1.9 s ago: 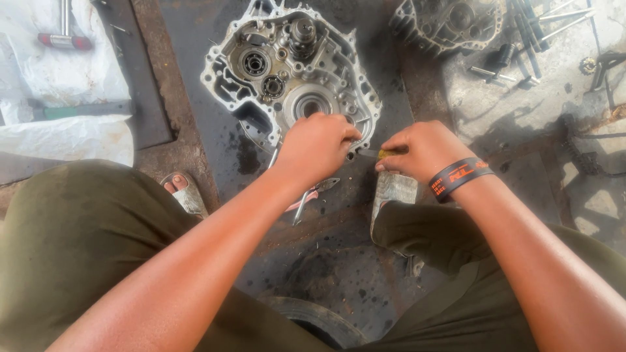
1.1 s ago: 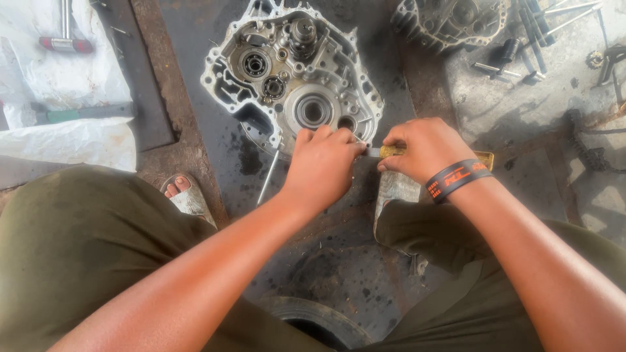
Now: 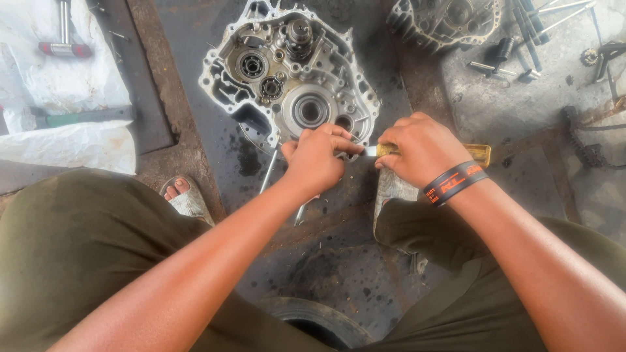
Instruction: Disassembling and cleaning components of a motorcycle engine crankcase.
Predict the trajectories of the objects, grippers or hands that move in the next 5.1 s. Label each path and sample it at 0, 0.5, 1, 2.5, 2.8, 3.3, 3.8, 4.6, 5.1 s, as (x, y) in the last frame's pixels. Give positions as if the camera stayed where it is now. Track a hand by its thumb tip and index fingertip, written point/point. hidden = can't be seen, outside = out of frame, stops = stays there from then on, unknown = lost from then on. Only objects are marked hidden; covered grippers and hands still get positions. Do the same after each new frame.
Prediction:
yellow utility knife: (428, 153) (412, 118) (403, 180) (369, 168) (391, 143) (429, 102) (405, 97) (445, 52) (437, 52)
left hand: (336, 167)/(361, 155) (336, 128)/(354, 92) (318, 74)/(306, 68) (294, 97)/(294, 91) (285, 97)/(291, 97) (305, 123)/(307, 125) (308, 128)/(311, 130) (312, 136)/(312, 134) (309, 138)/(313, 135)
right hand: (380, 164)/(383, 146) (382, 125)/(388, 118) (384, 153)/(381, 163) (347, 164)/(351, 152) (382, 150)/(387, 129) (412, 101)/(417, 92) (393, 94)/(394, 91) (402, 80)/(397, 80) (386, 75)/(395, 71)

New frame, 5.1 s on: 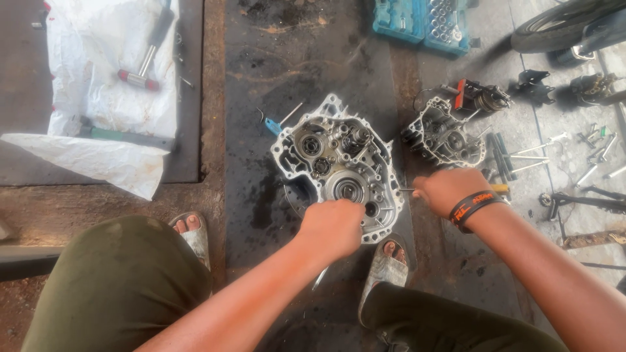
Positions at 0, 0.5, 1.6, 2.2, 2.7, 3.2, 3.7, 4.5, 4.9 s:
yellow utility knife: (460, 190) (466, 197) (463, 176) (475, 208) (470, 213) (468, 209) (465, 209) (502, 215) (470, 214)
left hand: (350, 229)/(351, 225) (346, 233)/(347, 231) (343, 241)/(347, 238) (342, 247)/(345, 243) (339, 245)/(339, 241) (346, 246)/(340, 239) (347, 245)/(340, 239) (339, 231)/(336, 234) (344, 231)/(341, 235)
right hand: (417, 193)/(422, 191) (422, 206)/(420, 200) (427, 199)/(417, 196) (428, 199)/(430, 200) (426, 202)/(426, 199) (428, 198)/(428, 196) (424, 199)/(426, 199) (452, 193)/(451, 195) (427, 205)/(422, 202)

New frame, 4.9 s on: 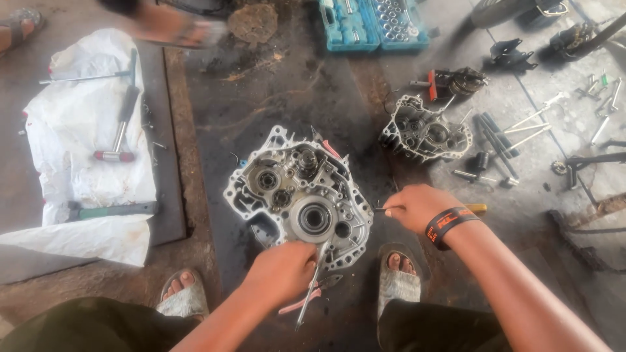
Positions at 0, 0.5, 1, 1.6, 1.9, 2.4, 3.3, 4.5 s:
yellow utility knife: (435, 208) (428, 210) (431, 220) (414, 220) (417, 224) (405, 226) (410, 231) (425, 231)
large silver crankcase half with bearings: (301, 198) (298, 200) (298, 200) (295, 198) (297, 199) (292, 197) (297, 185) (297, 185)
left hand: (309, 262)/(310, 265) (306, 262)/(310, 265) (303, 263)/(308, 264) (305, 265)/(307, 264) (310, 262)/(311, 263) (340, 228)/(343, 223) (355, 207)/(355, 211) (351, 214)/(354, 207)
right hand: (391, 211)/(388, 209) (383, 214)/(383, 213) (385, 220)/(384, 211) (382, 225)/(385, 211) (380, 226)/(386, 214) (366, 225)/(372, 212) (368, 224)/(372, 214) (378, 228)/(385, 216)

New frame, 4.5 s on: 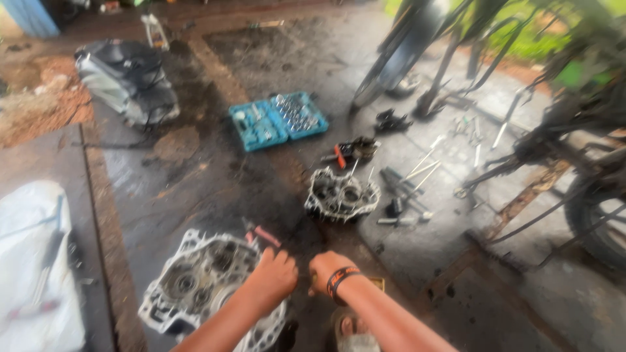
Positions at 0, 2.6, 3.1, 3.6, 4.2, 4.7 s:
yellow utility knife: (354, 281) hidden (300, 257) (290, 233) (287, 253) (311, 193)

